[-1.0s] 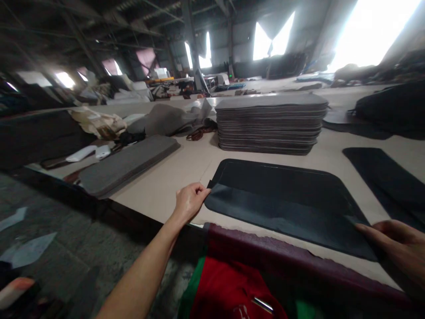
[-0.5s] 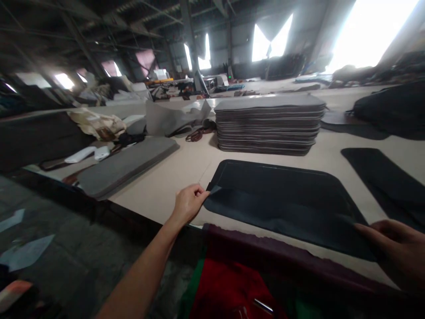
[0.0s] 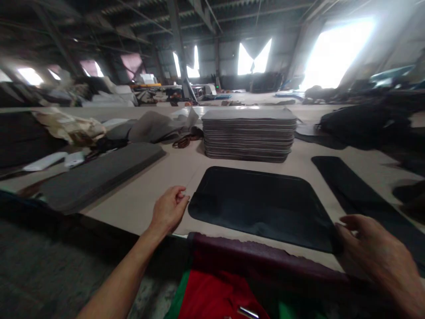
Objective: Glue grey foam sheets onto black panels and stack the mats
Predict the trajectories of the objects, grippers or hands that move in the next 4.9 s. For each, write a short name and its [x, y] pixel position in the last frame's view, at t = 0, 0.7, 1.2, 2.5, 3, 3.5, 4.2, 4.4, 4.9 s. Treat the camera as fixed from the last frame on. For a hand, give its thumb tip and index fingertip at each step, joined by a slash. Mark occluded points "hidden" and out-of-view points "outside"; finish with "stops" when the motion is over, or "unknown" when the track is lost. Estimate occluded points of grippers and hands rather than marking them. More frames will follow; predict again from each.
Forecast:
glue bottle with red nozzle: hidden outside outside hidden outside [342, 183] [226, 196] [217, 198] [210, 196]
left hand: [188, 196]/[186, 190] [221, 238]/[230, 211] [207, 233]/[212, 207] unknown
right hand: [333, 221]/[338, 222] [256, 242]/[269, 211] [329, 248]/[339, 229] unknown

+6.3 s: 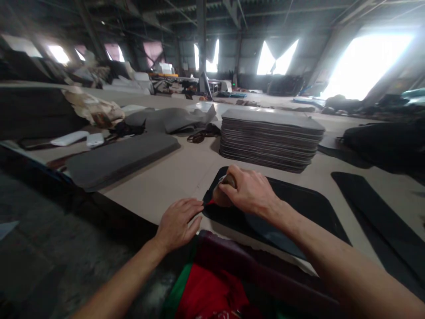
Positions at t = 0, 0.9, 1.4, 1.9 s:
glue bottle with red nozzle: [223, 192] [222, 191] [229, 194] [273, 204]
right hand: [223, 184]/[230, 181] [223, 182]/[229, 178] [227, 183]/[233, 180] [273, 192]/[279, 191]

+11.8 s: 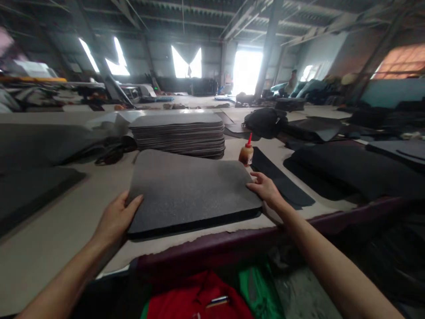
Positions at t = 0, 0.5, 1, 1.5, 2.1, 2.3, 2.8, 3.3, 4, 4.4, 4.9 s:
grey foam sheet: [194, 192] [195, 198] [195, 199] [203, 200] [205, 200] [205, 202] [205, 203] [202, 200] [196, 201] stops
left hand: [144, 196]/[142, 191] [144, 200]/[138, 195] [148, 202]/[140, 202] [141, 198]/[141, 208] [141, 207]/[135, 218] [139, 209]/[136, 218] [138, 210]/[135, 218] [137, 212]/[134, 209] [190, 198]/[188, 185] unknown
right hand: [246, 185]/[248, 175] [247, 188]/[249, 178] [248, 190]/[248, 182] [246, 192]/[248, 186] [246, 193]/[250, 187] [246, 193]/[251, 186] [247, 194]/[250, 187] [249, 191]/[253, 185] [195, 202]/[197, 184] [214, 182]/[219, 169] [199, 213]/[207, 190]

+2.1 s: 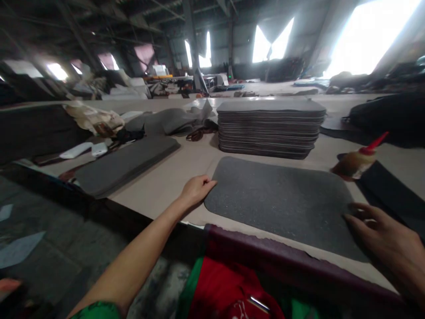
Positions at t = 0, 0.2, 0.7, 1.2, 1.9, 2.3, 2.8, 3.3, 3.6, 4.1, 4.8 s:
grey foam sheet: [279, 200] [279, 202] [278, 202] [274, 199] [267, 197] [267, 197] [267, 197] [267, 197] [267, 197] [267, 197] [276, 206]
left hand: [216, 182]/[210, 189] [214, 182]/[210, 188] [213, 183]/[209, 188] [212, 184]/[209, 181] [259, 190]/[257, 176] unknown
right hand: [346, 216]/[348, 209] [346, 216]/[350, 208] [345, 217]/[349, 209] [349, 214]/[356, 209] [267, 197]/[269, 179] [291, 183]/[298, 170] [273, 211]/[282, 189] [315, 222]/[339, 209] [272, 192]/[279, 174] [300, 182]/[321, 176] [339, 284]/[327, 228]

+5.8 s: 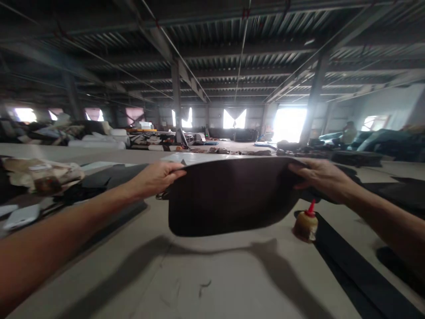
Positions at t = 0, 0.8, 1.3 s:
grey foam sheet: [229, 157] [231, 169] [229, 169]
right hand: [288, 167]/[283, 166] [269, 177]/[260, 174] [270, 178]/[258, 174]

